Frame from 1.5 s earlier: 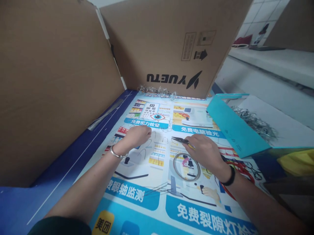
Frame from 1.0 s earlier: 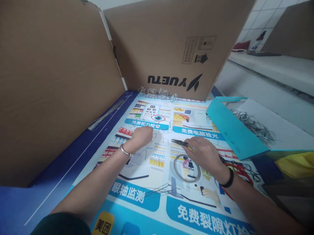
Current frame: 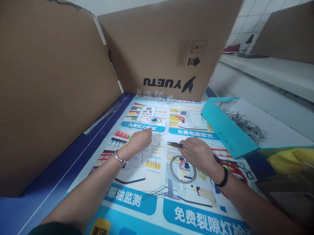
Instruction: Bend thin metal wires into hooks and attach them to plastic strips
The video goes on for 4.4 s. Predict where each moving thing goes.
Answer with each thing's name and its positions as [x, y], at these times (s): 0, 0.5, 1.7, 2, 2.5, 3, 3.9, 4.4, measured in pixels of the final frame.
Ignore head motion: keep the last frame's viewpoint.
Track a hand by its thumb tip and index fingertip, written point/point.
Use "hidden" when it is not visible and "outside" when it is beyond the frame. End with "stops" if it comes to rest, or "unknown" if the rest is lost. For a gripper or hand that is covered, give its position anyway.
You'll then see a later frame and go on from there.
thin wire hook with small plastic strip: hidden hidden hidden [154, 131] [163, 137] [165, 138] [163, 143] [165, 145]
left hand: [148, 135]/[149, 136] [150, 139]/[149, 140] [148, 137]/[148, 138] [150, 136]/[152, 137] [158, 139]/[159, 139] [165, 140]/[168, 138] [163, 134]/[163, 140] [164, 136]/[164, 142]
right hand: [181, 148]/[181, 145] [181, 148]/[181, 145] [181, 148]/[181, 145] [181, 148]/[181, 145] [178, 149]/[178, 146] [180, 148]/[181, 152] [182, 148]/[181, 142] [185, 148]/[180, 144]

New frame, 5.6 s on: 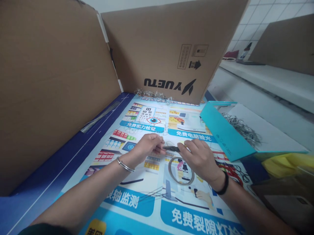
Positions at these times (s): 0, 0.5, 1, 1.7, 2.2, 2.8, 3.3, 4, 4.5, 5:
right hand: [183, 150]/[178, 146] [177, 154]/[179, 152] [177, 157]/[180, 158] [179, 152]/[177, 146] [180, 152]/[175, 148] [179, 153]/[175, 149] [179, 153]/[175, 149] [179, 153]/[175, 149] [177, 154]/[176, 149] [174, 157]/[175, 153]

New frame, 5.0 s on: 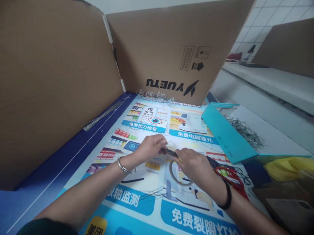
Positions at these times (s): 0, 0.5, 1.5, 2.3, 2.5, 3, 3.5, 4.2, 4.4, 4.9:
needle-nose pliers with yellow-black handles: [171, 153] [172, 152] [177, 146] [177, 147] [177, 147] [179, 147] [178, 148] [177, 149] [175, 150] [178, 148]
thin wire hook with small plastic strip: [166, 146] [164, 135] hidden hidden hidden hidden hidden hidden hidden hidden
thin wire hook with small plastic strip: hidden hidden hidden hidden hidden hidden [158, 142] [163, 145] [163, 146] [165, 142]
left hand: [166, 142]/[166, 147] [161, 135]/[162, 139] [146, 138]/[147, 141] [142, 142]/[142, 144] [143, 140]/[144, 141] [148, 135]/[155, 135] [156, 141]/[159, 143] [160, 144]/[164, 145] [160, 145]/[165, 147] [166, 140]/[167, 141]
right hand: [175, 157]/[176, 154] [174, 156]/[177, 153] [179, 150]/[180, 145] [179, 151]/[179, 145] [179, 152]/[179, 145] [180, 151]/[180, 145] [180, 151]/[180, 146] [181, 152]/[179, 145] [180, 153]/[178, 147] [183, 150]/[182, 144]

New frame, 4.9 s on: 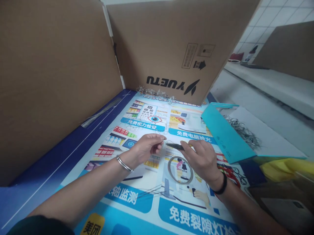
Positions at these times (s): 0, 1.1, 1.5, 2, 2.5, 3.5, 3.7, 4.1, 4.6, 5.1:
needle-nose pliers with yellow-black handles: [178, 147] [176, 149] [176, 149] [175, 151] [175, 152] [174, 151] [174, 152] [176, 154] [175, 152] [171, 156]
thin wire hook with small plastic strip: [165, 141] [165, 146] [165, 146] [165, 147] [165, 148] [165, 147] [166, 148] [167, 149] [165, 147] [162, 152]
left hand: [166, 138]/[166, 140] [167, 138]/[164, 145] [167, 140]/[164, 147] [169, 141]/[164, 148] [169, 142]/[164, 149] [165, 143]/[163, 147] [165, 144]/[164, 149] [166, 146]/[165, 150] [163, 144]/[163, 149] [163, 146]/[164, 152]
right hand: [182, 149]/[182, 143] [185, 149]/[180, 145] [185, 150]/[180, 146] [185, 151]/[179, 147] [185, 151]/[179, 148] [178, 154]/[178, 149] [177, 156]/[178, 153] [177, 158]/[178, 154] [177, 156]/[177, 151] [180, 157]/[175, 152]

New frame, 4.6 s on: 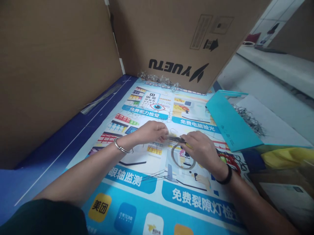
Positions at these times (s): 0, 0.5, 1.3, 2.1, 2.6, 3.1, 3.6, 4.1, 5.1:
needle-nose pliers with yellow-black handles: [179, 140] [175, 143] [174, 145] [174, 143] [174, 143] [177, 141] [178, 140] [179, 140] [184, 136]
thin wire hook with small plastic strip: [169, 135] [166, 140] [168, 141] [169, 138] [170, 138] [162, 124] hidden hidden hidden
left hand: [167, 132]/[167, 137] [168, 134]/[168, 140] [171, 136]/[168, 142] [169, 134]/[168, 139] [170, 133]/[168, 139] [161, 123]/[161, 128] [152, 125]/[152, 126] [141, 138]/[139, 139] [146, 130]/[147, 132]
right hand: [181, 143]/[181, 139] [185, 145]/[180, 140] [184, 145]/[178, 141] [182, 144]/[179, 140] [178, 147]/[179, 142] [179, 145]/[180, 138] [181, 144]/[181, 137] [181, 143]/[181, 137] [186, 140]/[185, 134]

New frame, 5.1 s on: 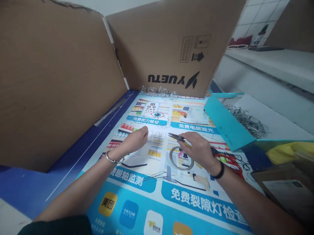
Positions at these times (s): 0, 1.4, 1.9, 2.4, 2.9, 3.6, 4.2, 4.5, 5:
needle-nose pliers with yellow-black handles: [179, 138] [178, 138] [178, 138] [178, 138] [176, 140] [176, 141] [178, 141] [177, 141] [172, 143]
thin wire hook with small plastic strip: [148, 132] [165, 130] [164, 131] [164, 135] [166, 137] [166, 136] [168, 136] [168, 136] [166, 139]
left hand: [145, 135]/[147, 136] [163, 129]/[164, 126] [162, 126]/[164, 127] [163, 128]/[164, 131] [164, 130]/[164, 133] [164, 130]/[164, 133] [167, 130]/[167, 134] [167, 131]/[169, 132] [165, 133]/[166, 135]
right hand: [181, 141]/[180, 136] [181, 141]/[180, 136] [182, 140]/[181, 135] [183, 140]/[181, 134] [183, 141]/[179, 136] [183, 141]/[179, 137] [179, 144]/[181, 143] [178, 145]/[180, 142] [180, 144]/[176, 139]

